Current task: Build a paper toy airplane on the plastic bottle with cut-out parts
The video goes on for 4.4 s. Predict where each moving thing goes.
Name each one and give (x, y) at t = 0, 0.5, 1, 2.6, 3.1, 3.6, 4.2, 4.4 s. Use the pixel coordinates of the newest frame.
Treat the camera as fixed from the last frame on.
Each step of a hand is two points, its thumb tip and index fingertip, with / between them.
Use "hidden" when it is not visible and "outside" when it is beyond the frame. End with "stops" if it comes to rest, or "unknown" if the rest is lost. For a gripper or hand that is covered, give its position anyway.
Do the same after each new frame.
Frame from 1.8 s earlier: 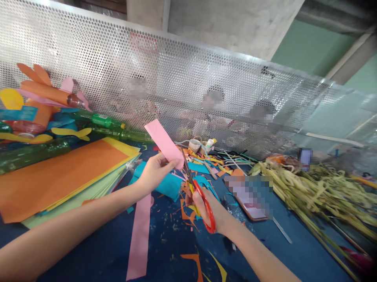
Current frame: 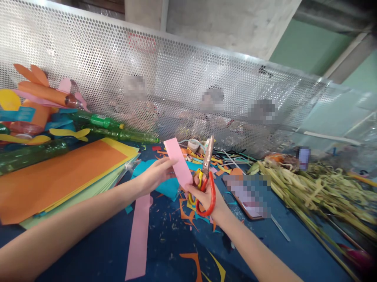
short pink paper piece: (178, 164) (174, 174) (171, 185) (171, 188) (179, 191) (181, 192) (170, 180) (168, 173)
scissors with red and yellow handles: (205, 177) (194, 185) hidden (194, 191) (194, 190) (194, 192) (196, 189) (198, 188)
left hand: (179, 160)/(185, 162) (175, 155)/(178, 159) (178, 160)/(180, 165) (182, 168)/(182, 171) (185, 169)/(185, 173) (186, 169)/(187, 169) (182, 165)/(182, 166) (181, 162)/(180, 166)
right hand: (184, 185)/(198, 185) (180, 194)/(186, 195) unknown

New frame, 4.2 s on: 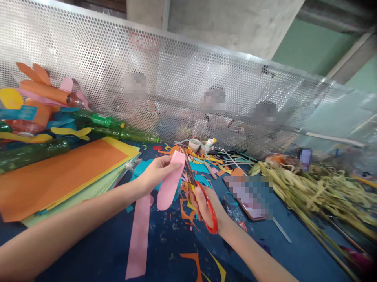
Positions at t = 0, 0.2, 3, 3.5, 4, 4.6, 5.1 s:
short pink paper piece: (171, 180) (169, 173) (151, 167) (155, 169) (156, 170) (155, 169) (154, 161)
scissors with red and yellow handles: (197, 190) (199, 188) (192, 199) hidden hidden (196, 193) (197, 190)
left hand: (183, 165)/(183, 166) (182, 162)/(181, 166) (176, 162)/(176, 176) (179, 166)/(179, 181) (181, 168)/(176, 183) (181, 167)/(178, 182) (178, 165)/(177, 176)
right hand: (193, 185)/(195, 203) (194, 185)/(198, 204) (189, 198)/(178, 204) unknown

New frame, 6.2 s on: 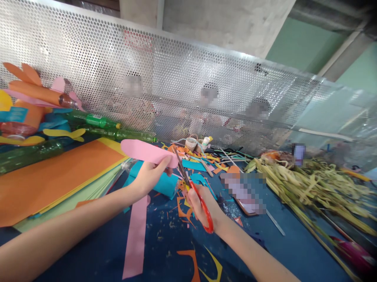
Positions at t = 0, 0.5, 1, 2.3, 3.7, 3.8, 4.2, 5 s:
short pink paper piece: (149, 153) (150, 149) (152, 146) (175, 169) (182, 181) (184, 180) (180, 180) (176, 175)
scissors with red and yellow handles: (191, 187) (192, 187) (190, 186) (202, 174) (205, 178) (203, 182) (196, 187) (193, 189)
left hand: (171, 157)/(171, 170) (171, 156)/(171, 167) (170, 156)/(171, 166) (176, 164)/(176, 159) (177, 163)/(180, 163) (178, 164)/(181, 165) (178, 163)/(179, 164) (174, 158)/(173, 160)
right hand: (185, 189)/(185, 201) (187, 187)/(190, 202) (183, 189)/(191, 200) (192, 175)/(195, 181) (203, 169)/(198, 188) (201, 172)/(199, 192) (190, 183)/(195, 202) (186, 185)/(191, 206)

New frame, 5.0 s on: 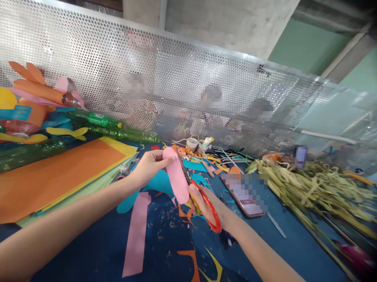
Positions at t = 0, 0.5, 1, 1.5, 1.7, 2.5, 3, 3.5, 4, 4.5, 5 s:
short pink paper piece: (177, 175) (177, 175) (177, 174) (178, 174) (178, 174) (174, 177) (175, 176) (178, 174) (183, 172) (176, 190) (175, 157)
scissors with red and yellow handles: (194, 190) (193, 188) (192, 187) (192, 187) (192, 186) (192, 188) (205, 176) (206, 175) (211, 172) (212, 170) (198, 183)
left hand: (176, 158)/(174, 160) (175, 158)/(173, 161) (175, 158)/(172, 162) (175, 158)/(173, 161) (174, 158)/(173, 161) (176, 159)/(175, 162) (176, 159)/(175, 162) (180, 165)/(179, 167) (176, 158)/(180, 168) (179, 187)/(182, 188) (176, 155)/(173, 156)
right hand: (188, 185)/(192, 206) (189, 184)/(192, 205) (188, 184)/(191, 202) (186, 185)/(192, 200) (184, 188)/(194, 199) (189, 183)/(188, 202) (187, 182)/(197, 184) (187, 181)/(198, 181) (195, 177)/(200, 178) (195, 174)/(198, 174) (193, 179)/(190, 196)

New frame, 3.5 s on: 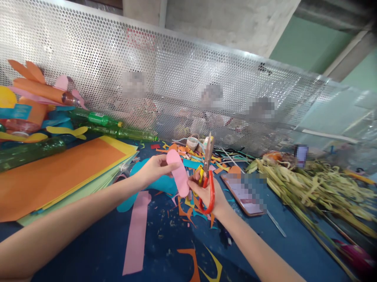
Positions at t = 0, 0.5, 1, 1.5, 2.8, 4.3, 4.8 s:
short pink paper piece: (178, 173) (183, 171) (176, 189) (175, 156) (171, 149) stops
scissors with red and yellow handles: (206, 174) (212, 171) (212, 169) (198, 182) (191, 185) stops
left hand: (180, 164)/(179, 166) (177, 157)/(180, 167) (179, 186)/(182, 187) (176, 154)/(173, 155) (171, 149)/(167, 150) (170, 149)/(167, 150) (171, 148)/(170, 148)
right hand: (187, 180)/(198, 180) (195, 176)/(201, 177) (195, 173)/(198, 173) (194, 178)/(190, 195) (188, 183)/(189, 200) (187, 183)/(192, 199) (184, 186)/(194, 199)

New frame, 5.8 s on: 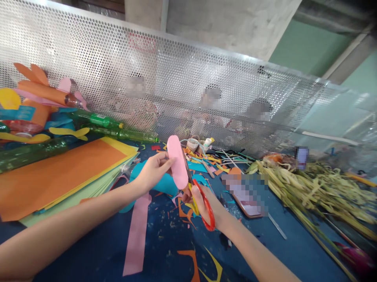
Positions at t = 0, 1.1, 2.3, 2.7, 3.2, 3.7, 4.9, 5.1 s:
short pink paper piece: (177, 162) (178, 163) (179, 168) (179, 169) (178, 170) (179, 173) (180, 178) (183, 180)
scissors with red and yellow handles: (193, 188) (193, 187) (193, 188) (193, 188) (193, 188) (193, 188) (204, 177) (202, 176)
left hand: (177, 159)/(177, 162) (179, 160)/(180, 162) (177, 159)/(177, 162) (178, 160)/(178, 162) (176, 156)/(178, 160) (178, 160)/(178, 165) (180, 164)/(181, 169) (181, 166)/(181, 173)
right hand: (191, 185)/(188, 200) (189, 185)/(193, 200) (187, 187)/(188, 202) (187, 188)/(190, 203) (187, 189)/(191, 203) (188, 189)/(186, 200) (197, 175)/(201, 187) (199, 180)/(204, 184)

